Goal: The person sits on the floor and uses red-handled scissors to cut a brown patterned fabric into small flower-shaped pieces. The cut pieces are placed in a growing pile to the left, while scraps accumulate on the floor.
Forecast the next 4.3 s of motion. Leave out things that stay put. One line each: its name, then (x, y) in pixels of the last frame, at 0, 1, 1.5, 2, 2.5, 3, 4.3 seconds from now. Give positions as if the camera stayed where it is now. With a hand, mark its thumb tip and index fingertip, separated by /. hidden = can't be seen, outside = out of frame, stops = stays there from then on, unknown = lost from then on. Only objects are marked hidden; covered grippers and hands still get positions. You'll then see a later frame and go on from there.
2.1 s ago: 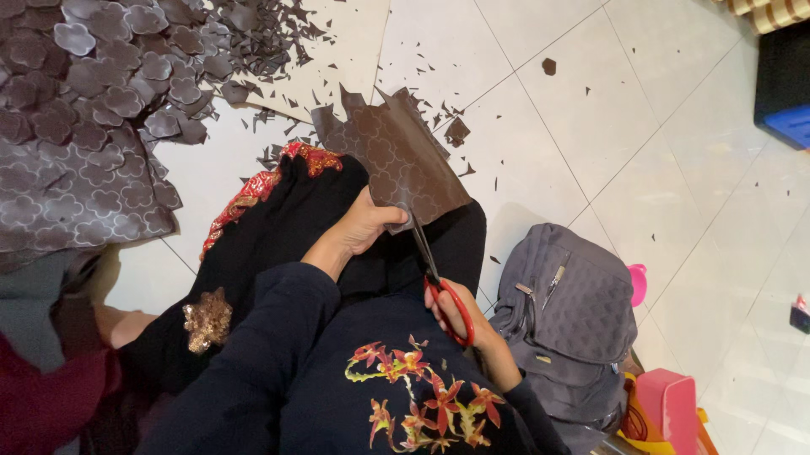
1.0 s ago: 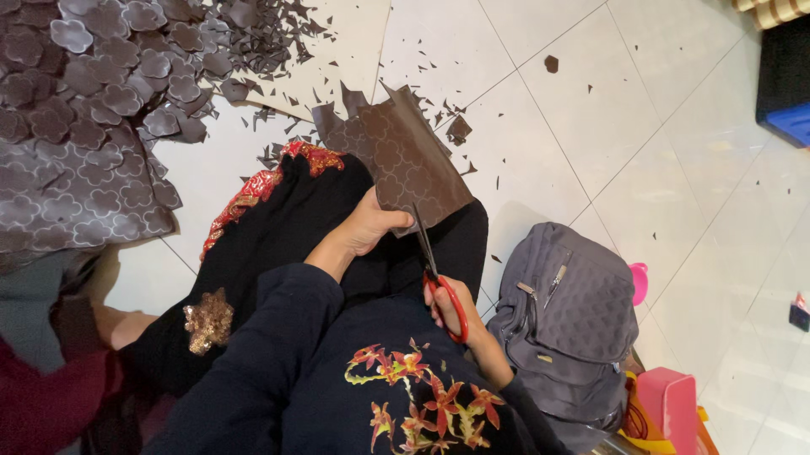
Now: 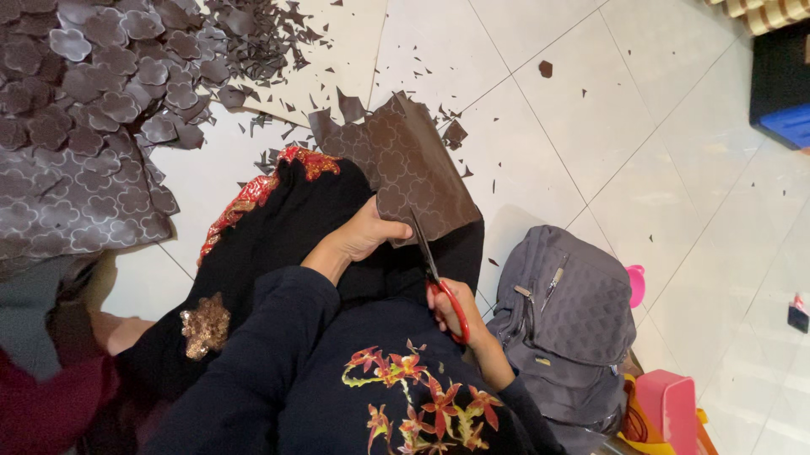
red-handled scissors: (434, 277) (448, 270) (457, 275) (453, 281) (457, 278) (457, 279) (456, 285)
brown patterned fabric sheet: (416, 174) (417, 203) (391, 160) (402, 184) (393, 188) (393, 186) (400, 185)
left hand: (411, 230)/(418, 196) (405, 202)/(407, 201) (409, 200)/(407, 192) (425, 222)/(434, 220) (440, 236)/(446, 220) (438, 239)/(442, 222) (436, 243)/(438, 226)
right hand: (441, 292)/(433, 305) (447, 290)/(440, 292) (463, 307)/(438, 291) (461, 320)/(426, 290) (471, 321)/(434, 302) (475, 324)/(444, 314) (472, 315)/(446, 321)

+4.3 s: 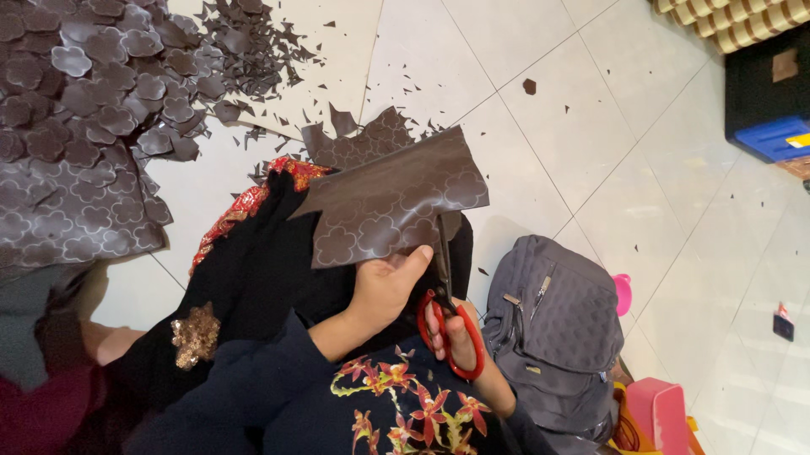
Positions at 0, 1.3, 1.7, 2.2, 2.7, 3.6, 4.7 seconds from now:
red-handled scissors: (445, 293) (488, 285) (507, 264) (531, 247) (518, 265) (427, 263) (445, 292)
brown patterned fabric sheet: (390, 196) (398, 218) (424, 220) (466, 216) (442, 229) (405, 185) (405, 185)
small brown fabric cutout: hidden (417, 268) (413, 279) (403, 287) (396, 240) (398, 217) (416, 250)
left hand: (426, 252)/(428, 235) (410, 250)/(418, 248) (413, 261)/(423, 256) (412, 281)/(425, 266) (403, 221)/(405, 204) (408, 208)/(402, 190) (426, 250)/(412, 211)
right hand: (461, 323)/(436, 330) (499, 324)/(475, 317) (507, 276)/(479, 277) (484, 243)/(498, 239) (491, 248)/(485, 256) (415, 276)/(419, 282) (457, 336)/(421, 310)

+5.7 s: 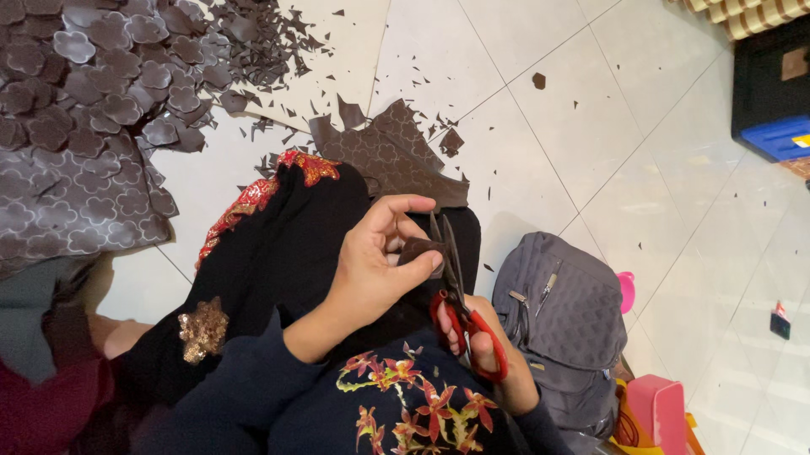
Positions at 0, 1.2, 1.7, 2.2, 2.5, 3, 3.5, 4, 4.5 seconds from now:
small brown fabric cutout: (421, 257) (438, 242) (440, 250) (440, 250) (438, 250) (433, 246) (432, 246) (430, 244) (436, 253)
left hand: (436, 258)/(430, 208) (442, 254)/(436, 224) (442, 263)/(442, 242) (444, 265)/(445, 245) (440, 265)/(442, 248) (438, 255)/(434, 255) (439, 252)/(434, 255) (438, 250)/(434, 245) (438, 263)/(439, 257)
right hand: (492, 341)/(450, 329) (481, 331)/(435, 296) (484, 332)/(438, 306) (489, 336)/(441, 314) (494, 336)/(453, 320) (495, 343)/(450, 319) (490, 339)/(460, 325) (485, 331)/(453, 316) (495, 336)/(438, 299)

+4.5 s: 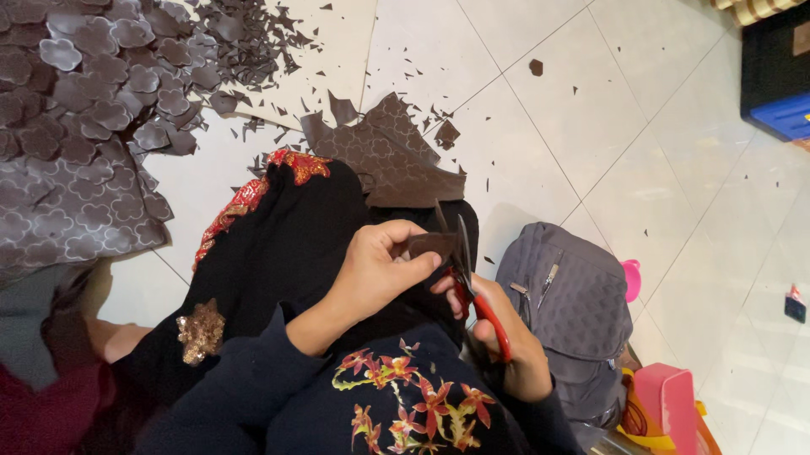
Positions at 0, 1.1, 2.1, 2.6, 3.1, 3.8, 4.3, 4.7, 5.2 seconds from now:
left hand: (435, 258)/(435, 252) (433, 251)/(427, 261) (430, 245)/(426, 233) (424, 245)/(425, 240) (429, 250)/(426, 249) (430, 253)/(426, 253) (425, 244)/(424, 243) (429, 252)/(427, 251) (428, 253)/(424, 257)
right hand: (492, 331)/(437, 294) (496, 335)/(450, 311) (486, 319)/(444, 300) (485, 330)/(440, 297) (484, 331)/(445, 308) (494, 332)/(464, 321) (504, 329)/(450, 305) (493, 332)/(437, 303) (495, 332)/(456, 319)

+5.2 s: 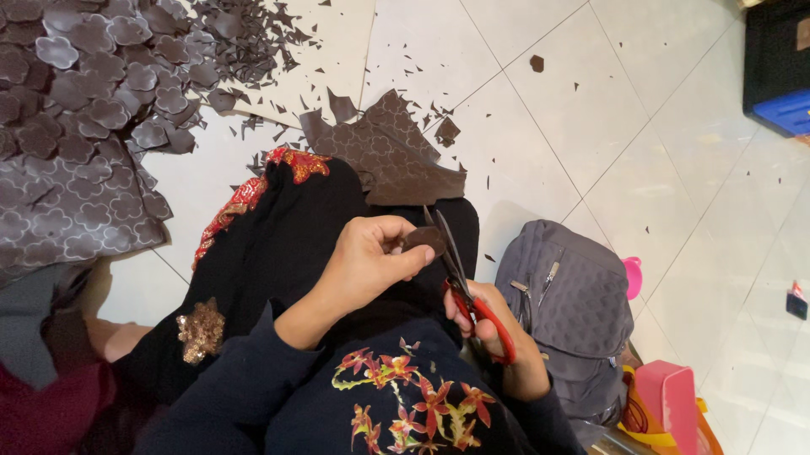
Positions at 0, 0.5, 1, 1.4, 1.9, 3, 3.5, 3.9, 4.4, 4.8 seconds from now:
red-handled scissors: (462, 284) (464, 286) (466, 286) (472, 278) (467, 283) (441, 261) (441, 260) (450, 259) (459, 255) (501, 206)
brown patterned fabric sheet: (408, 172) (408, 172) (408, 172) (408, 172) (408, 172) (408, 172) (408, 172) (408, 172) (409, 170) (443, 163)
left hand: (428, 251)/(424, 255) (427, 252)/(423, 253) (426, 253)/(422, 254) (421, 244)/(423, 247) (417, 257)/(415, 254) (164, 55)/(82, 30) (301, 154)/(288, 131) (423, 193)/(393, 189) (416, 185)/(406, 169) (444, 207)/(433, 161)
right hand: (496, 331)/(456, 317) (493, 330)/(465, 320) (495, 326)/(471, 324) (501, 319)/(450, 300) (497, 325)/(457, 308) (439, 269)/(437, 288) (441, 263)/(436, 287) (451, 256)/(436, 281) (461, 251)/(438, 267) (467, 205)/(468, 199)

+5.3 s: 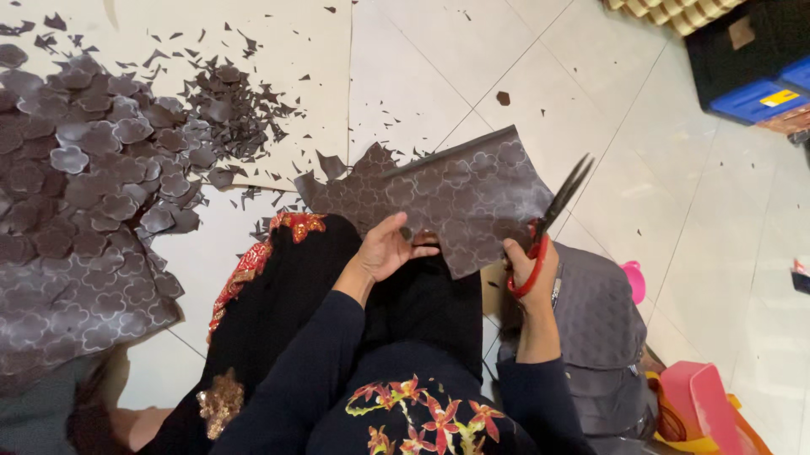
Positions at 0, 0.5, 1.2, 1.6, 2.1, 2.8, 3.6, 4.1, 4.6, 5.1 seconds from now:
red-handled scissors: (543, 227) (527, 259) (451, 313) (449, 308) (449, 307) (451, 307) (451, 303) stops
brown patterned fabric sheet: (471, 200) (444, 234) (444, 237) (443, 231) (443, 231) (444, 230) (444, 229) (444, 229) (446, 233) (448, 234)
left hand: (408, 207)/(426, 214) (419, 224)/(424, 229) (424, 230)/(413, 232) (427, 231)/(423, 235) (431, 241)/(431, 233) (430, 242)/(432, 234) (434, 246)/(436, 235) (433, 249)/(437, 235) (434, 256)/(437, 227) (434, 259)/(436, 226)
right hand: (507, 241)/(523, 226) (511, 265)/(506, 270) (459, 320)/(440, 338) (457, 317)/(436, 332) (455, 317)/(442, 338) (456, 316)/(443, 339) (451, 308)/(446, 333) (457, 309)/(446, 333) (459, 309)/(455, 335) (465, 310)/(450, 329)

